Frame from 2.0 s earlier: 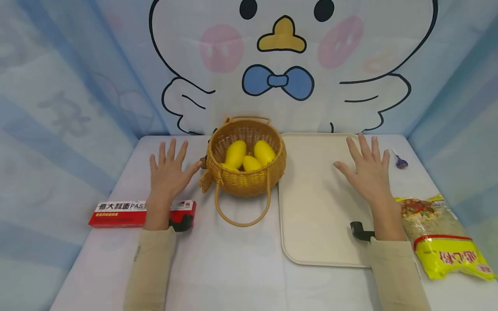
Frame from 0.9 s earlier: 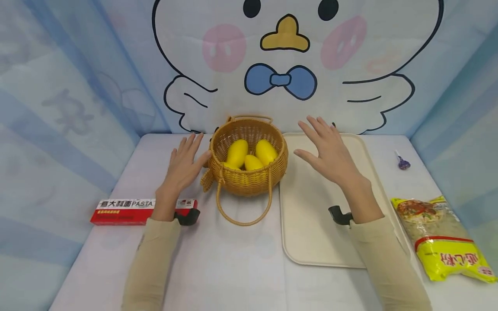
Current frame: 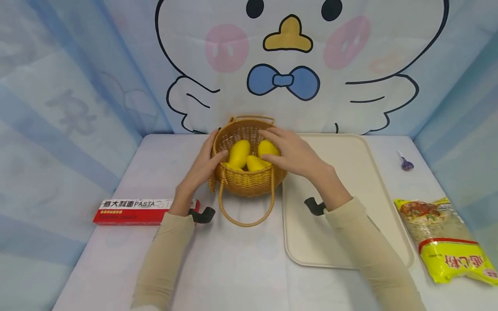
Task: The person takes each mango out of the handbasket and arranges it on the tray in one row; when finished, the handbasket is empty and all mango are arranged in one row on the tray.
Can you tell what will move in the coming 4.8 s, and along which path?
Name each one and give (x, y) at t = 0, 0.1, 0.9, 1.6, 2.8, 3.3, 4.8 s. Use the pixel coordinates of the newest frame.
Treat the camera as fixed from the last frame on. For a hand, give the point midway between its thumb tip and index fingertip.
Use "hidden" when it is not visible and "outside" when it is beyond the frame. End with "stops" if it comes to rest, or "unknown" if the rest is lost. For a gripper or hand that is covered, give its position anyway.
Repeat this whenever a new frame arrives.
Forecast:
yellow mango: (257, 164) (257, 164) (257, 164) (246, 165) (241, 159) (249, 148) (299, 138)
right hand: (262, 145) (257, 145) (249, 158) (248, 164) (243, 157) (250, 144) (302, 127)

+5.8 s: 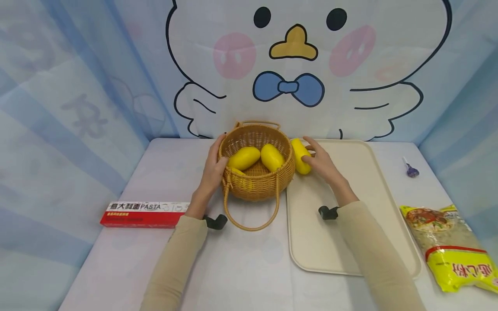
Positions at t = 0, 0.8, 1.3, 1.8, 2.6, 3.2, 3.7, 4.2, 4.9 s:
yellow mango: (272, 157) (272, 157) (272, 157) (272, 157) (272, 157) (272, 157) (269, 160) (264, 157) (261, 161)
right hand: (304, 147) (306, 151) (309, 147) (308, 137) (278, 136) (260, 144) (258, 151) (259, 154) (260, 162)

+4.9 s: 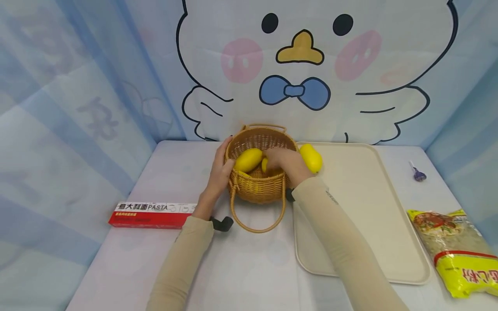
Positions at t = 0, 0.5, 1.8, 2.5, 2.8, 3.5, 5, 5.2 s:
yellow mango: (267, 163) (264, 160) (266, 147) (284, 128) (300, 126) (329, 136) (335, 160) (336, 160)
right hand: (265, 164) (262, 160) (261, 140) (279, 122) (294, 120) (325, 129) (336, 148) (334, 144)

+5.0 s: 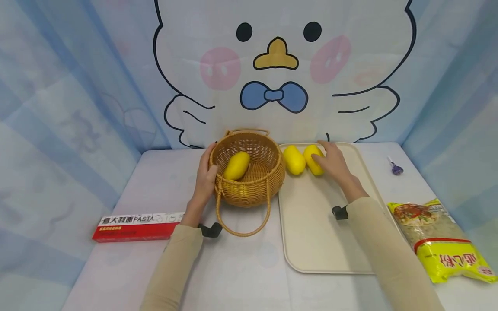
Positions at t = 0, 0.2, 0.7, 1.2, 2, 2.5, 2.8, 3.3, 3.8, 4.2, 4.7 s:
right hand: (317, 148) (315, 145) (298, 140) (272, 143) (243, 157) (237, 169) (235, 175) (238, 180) (236, 184) (235, 181) (237, 180)

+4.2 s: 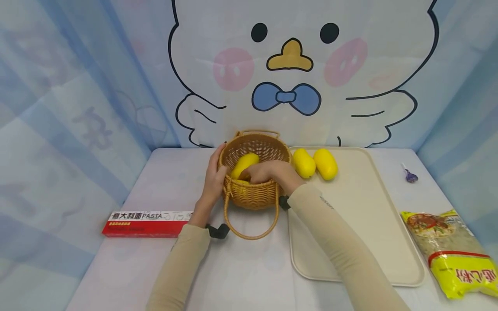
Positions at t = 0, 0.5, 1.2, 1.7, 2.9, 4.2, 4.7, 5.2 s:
yellow mango: (242, 182) (243, 181) (241, 175) (245, 172) (260, 151) (305, 141) (327, 145) (348, 149)
right hand: (245, 183) (246, 181) (248, 173) (251, 170) (266, 150) (310, 141) (331, 146) (350, 152)

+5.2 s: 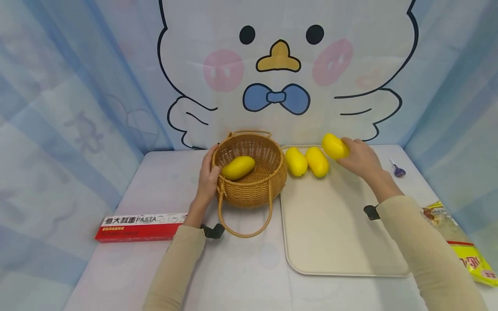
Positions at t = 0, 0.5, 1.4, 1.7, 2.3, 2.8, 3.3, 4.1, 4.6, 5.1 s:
yellow mango: (335, 147) (338, 160) (333, 164) stops
right hand: (340, 150) (341, 158) (337, 162) (338, 157) (327, 148) (307, 141) (275, 142) (245, 155) (243, 158) (240, 161)

